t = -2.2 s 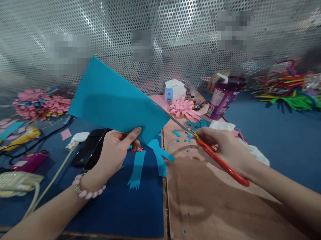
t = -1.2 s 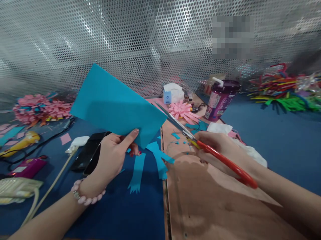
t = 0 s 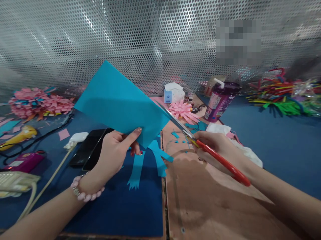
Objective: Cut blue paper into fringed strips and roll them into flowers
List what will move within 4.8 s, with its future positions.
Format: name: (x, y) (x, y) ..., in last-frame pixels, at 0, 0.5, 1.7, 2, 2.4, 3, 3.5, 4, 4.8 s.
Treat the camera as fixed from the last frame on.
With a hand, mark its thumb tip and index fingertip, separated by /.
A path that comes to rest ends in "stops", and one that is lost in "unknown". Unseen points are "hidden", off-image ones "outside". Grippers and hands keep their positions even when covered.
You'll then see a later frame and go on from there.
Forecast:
blue paper sheet: (121, 106) (121, 106) (121, 106) (122, 107) (124, 108) (127, 112) (127, 111) (128, 111) (136, 119)
right hand: (198, 150)/(196, 150) (197, 150)/(196, 150) (198, 150)/(197, 150) (199, 150)/(197, 150) (199, 148)/(198, 151) (199, 147)/(201, 152) stops

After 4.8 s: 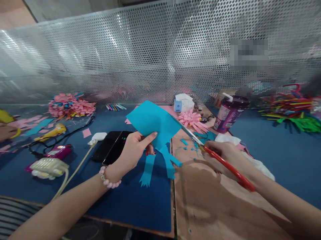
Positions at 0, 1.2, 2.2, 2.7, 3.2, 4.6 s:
blue paper sheet: (153, 124) (150, 121) (147, 119) stops
left hand: (157, 134)/(152, 148) (157, 135)/(153, 129) (156, 134)/(152, 154) stops

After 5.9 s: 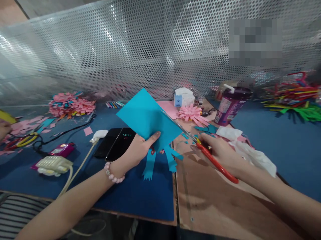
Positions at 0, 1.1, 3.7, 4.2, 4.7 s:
blue paper sheet: (148, 119) (147, 120) (152, 124) (154, 125) (155, 126)
left hand: (161, 133)/(152, 142) (160, 133)/(158, 140) (162, 140)/(166, 146) (165, 139)/(165, 154) (167, 141)/(168, 148)

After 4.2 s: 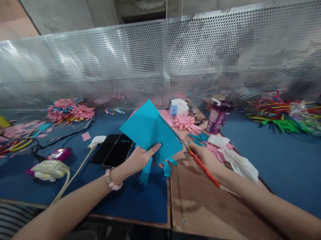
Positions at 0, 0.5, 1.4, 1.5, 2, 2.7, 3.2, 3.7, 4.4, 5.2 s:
blue paper sheet: (151, 131) (152, 132) (151, 133) (150, 133) (149, 132) (154, 137) (154, 137) (155, 138) (155, 138) (153, 135)
left hand: (161, 144)/(160, 159) (162, 146)/(163, 153) (155, 138)/(155, 131) (154, 139)/(154, 130) (154, 138)/(155, 133) (158, 144)/(160, 135) (158, 144)/(159, 133) (158, 144)/(159, 133) (159, 144)/(159, 133) (157, 142)/(157, 132)
right hand: (185, 153)/(192, 157) (185, 153)/(191, 157) (184, 156)/(191, 159) (184, 156)/(190, 159) (180, 160)/(189, 159) (181, 159)/(188, 157) (181, 154)/(188, 157) (183, 155)/(190, 160) (183, 156)/(190, 160) (180, 162)/(184, 160)

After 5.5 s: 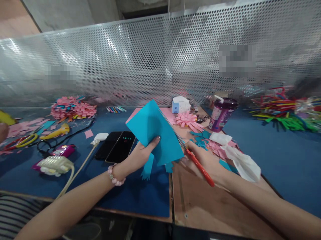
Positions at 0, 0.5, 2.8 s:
right hand: (182, 160)/(186, 156) (182, 158)/(188, 156) (188, 163)/(189, 160)

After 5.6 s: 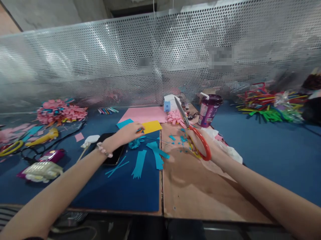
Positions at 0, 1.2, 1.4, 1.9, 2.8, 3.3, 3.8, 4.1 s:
red and yellow handled scissors: (190, 129) (175, 137) (176, 137) (178, 136) (187, 132) stops
thin blue paper strip: hidden (166, 143) (168, 145) (170, 147) (175, 150) (174, 146) (174, 150) (175, 149)
left hand: (143, 134)/(143, 130) (159, 142)/(158, 143) (161, 143)/(160, 143) (163, 143)/(163, 143) (175, 148)/(175, 146) (173, 150)/(173, 143) (174, 149)/(173, 145) (177, 153)/(173, 145)
right hand: (186, 131)/(191, 137) (169, 152)/(174, 146) (168, 153)/(174, 147) (170, 148)/(176, 145) (172, 138)/(182, 141) (174, 137)/(185, 143) (173, 138)/(182, 144) (174, 137)/(182, 143)

